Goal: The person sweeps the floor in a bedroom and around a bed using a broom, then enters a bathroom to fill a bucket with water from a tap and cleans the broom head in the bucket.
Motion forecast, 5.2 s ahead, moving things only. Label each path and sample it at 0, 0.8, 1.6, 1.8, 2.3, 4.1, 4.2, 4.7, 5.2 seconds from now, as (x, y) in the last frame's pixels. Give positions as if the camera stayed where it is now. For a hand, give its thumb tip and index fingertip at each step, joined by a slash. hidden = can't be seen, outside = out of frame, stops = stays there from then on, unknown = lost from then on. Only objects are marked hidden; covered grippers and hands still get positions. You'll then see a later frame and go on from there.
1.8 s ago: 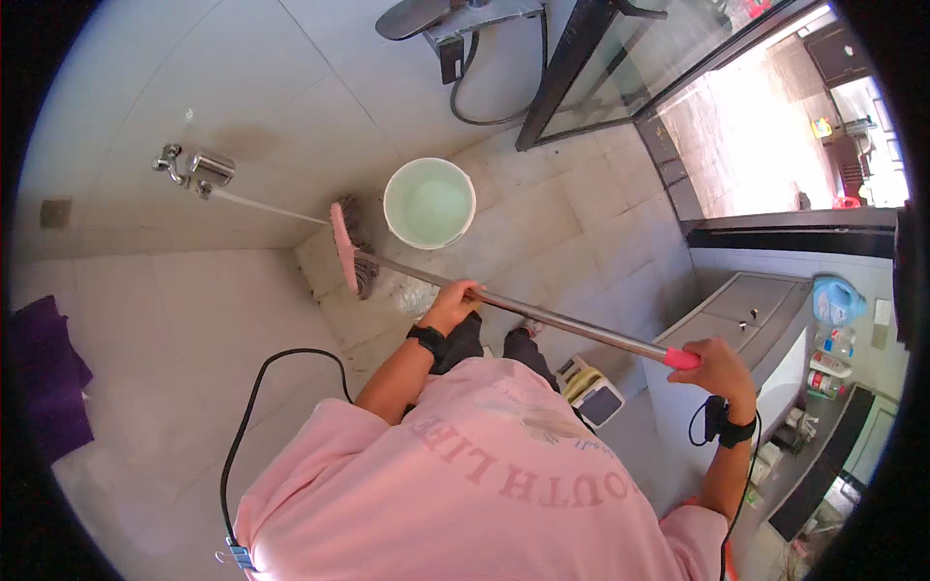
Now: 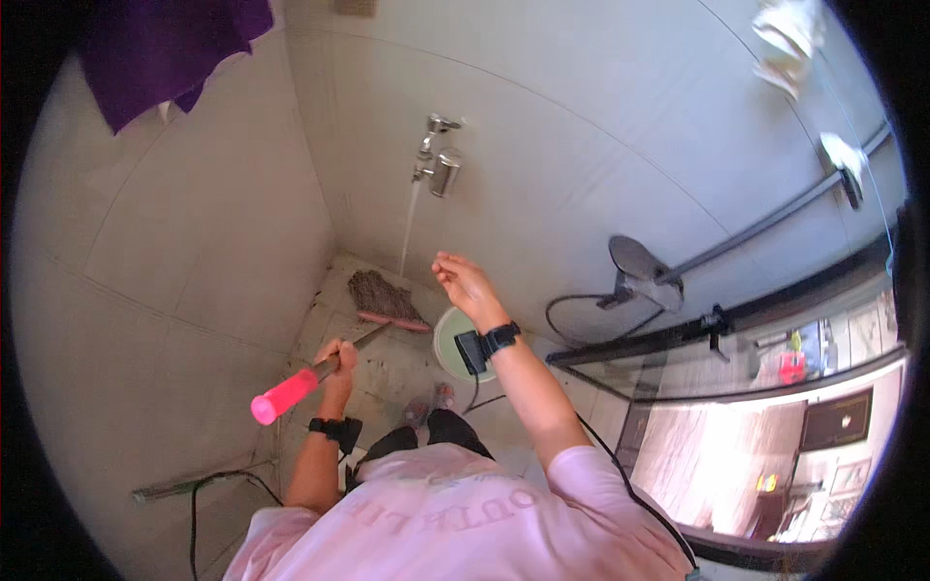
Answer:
pink string mop with metal handle: (353, 347) (339, 345) (441, 363) (462, 371) (482, 405) (484, 430) (484, 431) (475, 445) (478, 429)
left hand: (334, 343)/(334, 361) (329, 340)/(332, 359) (474, 357)/(473, 351) (451, 366)/(449, 359) (462, 373)/(466, 381) (477, 414)/(475, 423) (475, 417)/(473, 425) (453, 419)/(452, 423) (464, 410)/(464, 415)
right hand: (444, 255)/(439, 254) (409, 211)/(405, 205) (531, 418)/(513, 375) (562, 436)/(546, 396) (571, 487)/(575, 464) (589, 564)/(596, 542) (588, 566)/(596, 544) (582, 557)/(588, 534) (572, 550)/(582, 525)

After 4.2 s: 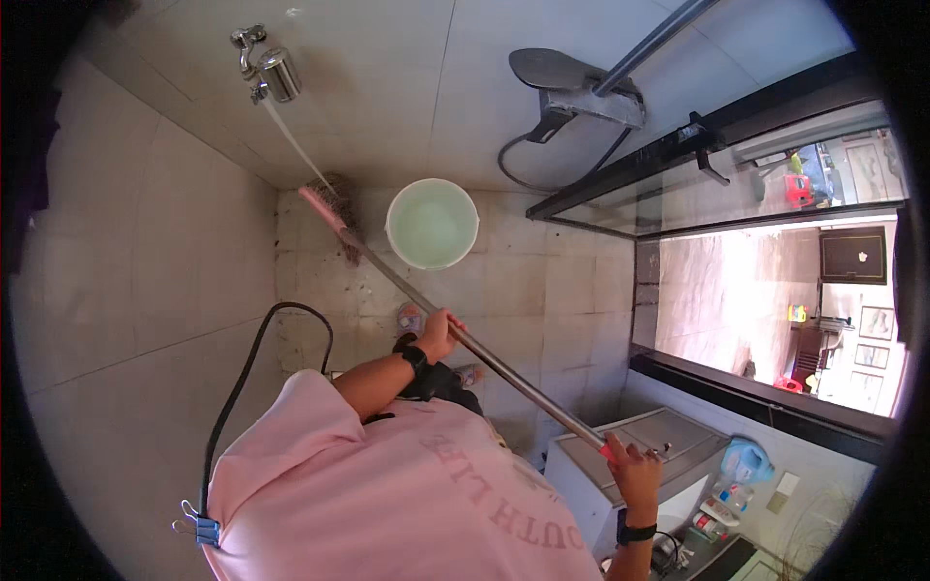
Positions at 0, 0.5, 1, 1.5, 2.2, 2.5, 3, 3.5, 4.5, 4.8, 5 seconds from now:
pink string mop with metal handle: (450, 325) (447, 344) (439, 327) (444, 357) (444, 372) (425, 330) (429, 314) (434, 310) (448, 321) (470, 326) (508, 320)
left hand: (447, 309)/(446, 319) (431, 317)/(431, 321) (432, 305)/(434, 311) (439, 336)/(439, 343) (430, 347)/(432, 353) (434, 308)/(442, 320) (438, 290)/(440, 300) (433, 293)/(436, 298) (428, 293)/(428, 302) (436, 294)/(439, 305) (475, 292)/(479, 302)
right hand: (608, 463)/(610, 437) (591, 462)/(593, 431) (572, 459)/(580, 425) (593, 461)/(592, 447) (633, 452)/(622, 428) (628, 444)/(620, 421) (550, 415)/(555, 393) (584, 415)/(589, 390) (610, 430)/(615, 404) (647, 407)/(656, 388) (676, 378)/(687, 373)

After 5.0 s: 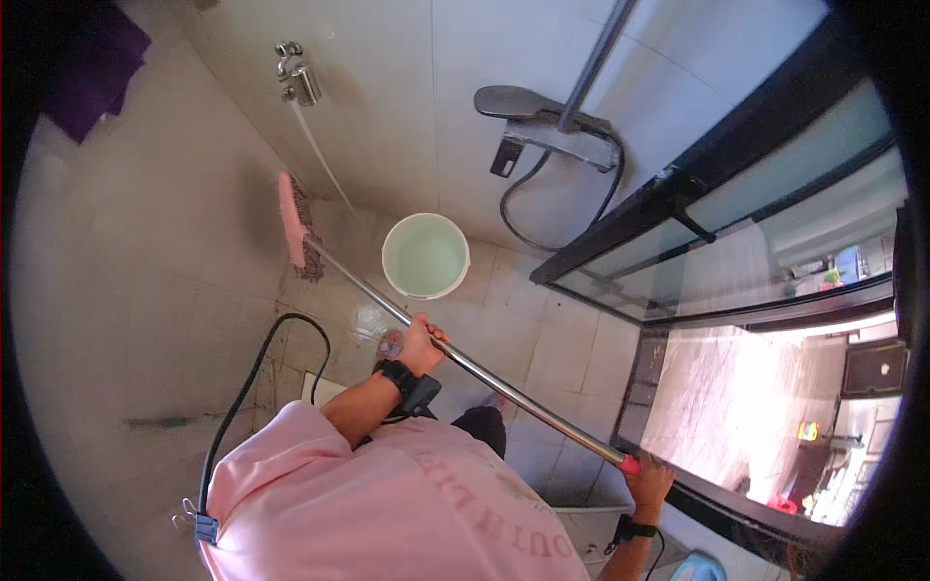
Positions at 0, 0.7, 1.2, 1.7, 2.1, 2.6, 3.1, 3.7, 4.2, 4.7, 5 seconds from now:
pink string mop with metal handle: (446, 349) (565, 369) (577, 380) (547, 356) (535, 338) (536, 347) (530, 350) (567, 419) (581, 404) (549, 366) (529, 395)
left hand: (426, 316)/(426, 325) (583, 357)/(578, 370) (552, 346)/(553, 359) (518, 316)/(522, 335) (405, 203)/(391, 204) (296, 47)/(292, 46) (420, 241)/(420, 224) (538, 398)/(533, 391) (556, 391)/(551, 385) (522, 356)/(519, 350) (510, 383)/(506, 376)
right hand: (626, 466)/(639, 463) (723, 481)/(726, 486) (729, 480)/(732, 480) (697, 477)/(711, 443) (718, 455)/(726, 431) (708, 473)/(721, 466) (705, 488)/(710, 481) (694, 535)/(692, 545) (724, 521)/(721, 530) (696, 489)/(699, 490) (648, 522)/(654, 526)

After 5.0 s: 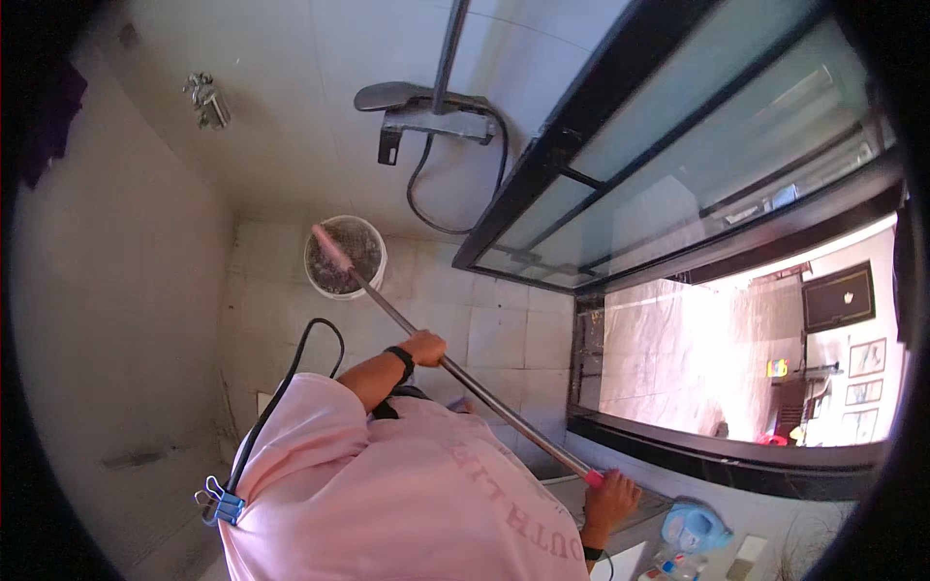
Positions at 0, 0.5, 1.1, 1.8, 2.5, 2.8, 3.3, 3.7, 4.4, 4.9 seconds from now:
pink string mop with metal handle: (450, 367) (472, 368) (469, 351) (456, 390) (478, 377) (462, 357) (457, 388) (464, 395) (461, 357) (453, 379)
left hand: (435, 362)/(430, 356) (482, 394)/(478, 388) (442, 341)/(438, 336) (444, 393)/(440, 387) (456, 374)/(450, 368) (438, 350)/(433, 345) (446, 395)/(442, 390) (464, 410)/(460, 406) (417, 330)/(417, 319) (416, 328)/(417, 338)
right hand: (604, 475)/(611, 478) (652, 496)/(651, 501) (635, 453)/(638, 457) (599, 504)/(606, 505) (633, 485)/(635, 487) (610, 453)/(616, 452) (600, 504)/(606, 503) (611, 508)/(619, 509) (611, 450)/(616, 449) (605, 505)/(621, 498)

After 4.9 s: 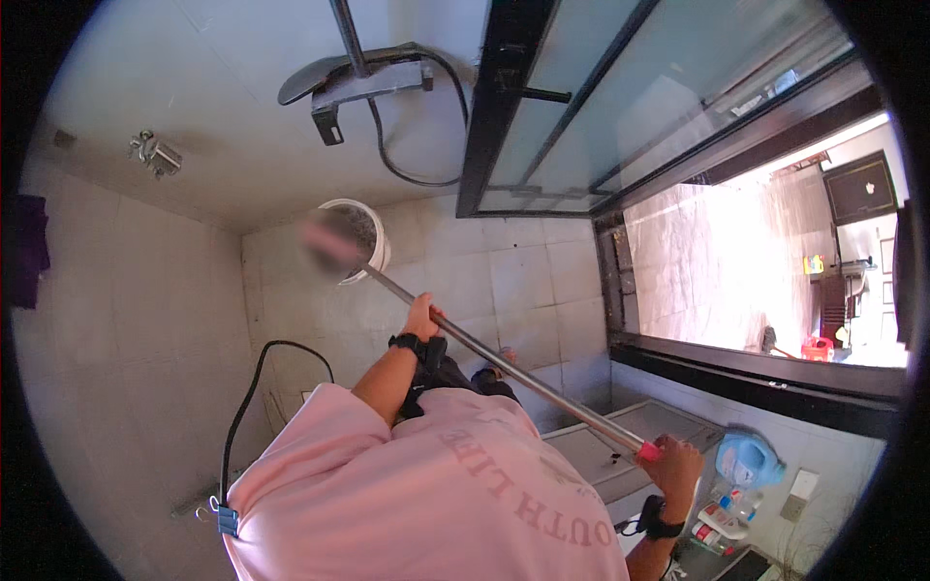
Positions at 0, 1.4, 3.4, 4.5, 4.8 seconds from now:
pink string mop with metal handle: (468, 340) (483, 303) (472, 329) (564, 325) (583, 320)
left hand: (428, 292)/(430, 302) (415, 250)/(414, 270) (411, 277)/(410, 279) (478, 295)/(480, 298) (485, 299)/(487, 301)
right hand: (644, 459)/(660, 449) (774, 400)/(784, 399) (614, 403)/(619, 391) (684, 350)/(687, 346) (694, 325)/(696, 320)

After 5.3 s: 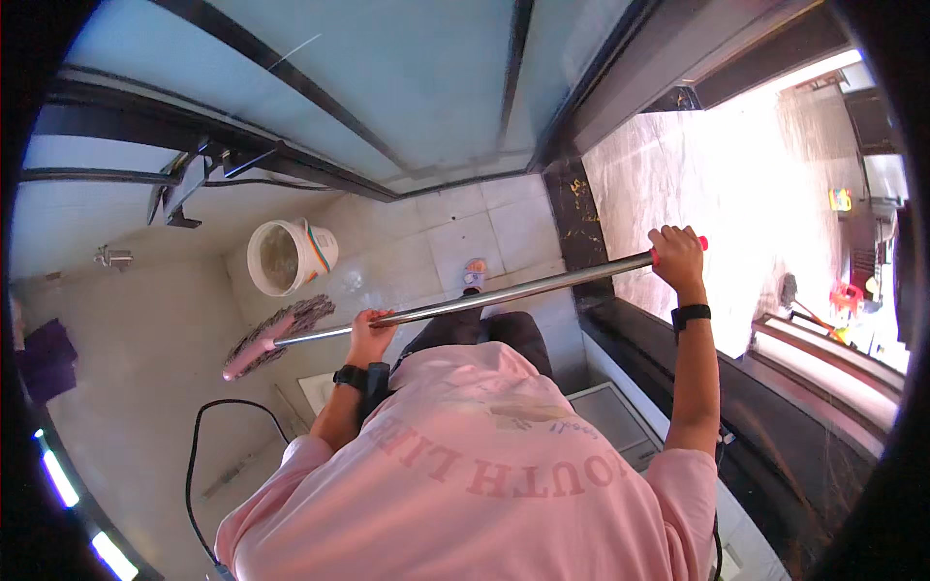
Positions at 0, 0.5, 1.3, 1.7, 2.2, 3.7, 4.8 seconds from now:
pink string mop with metal handle: (458, 304) (472, 295) (549, 278) (544, 287) (488, 293) (334, 273) (320, 233)
left hand: (373, 310)/(375, 314) (384, 299)/(387, 303) (447, 283)/(449, 288) (449, 299)/(453, 304) (420, 323)/(423, 323) (391, 402)/(397, 399) (312, 372)/(320, 376)
right hand: (658, 247)/(658, 242) (696, 225)/(694, 225) (746, 224)/(746, 224) (746, 199)/(745, 198) (712, 155)/(703, 146) (355, 137)/(357, 117) (310, 72)/(334, 69)

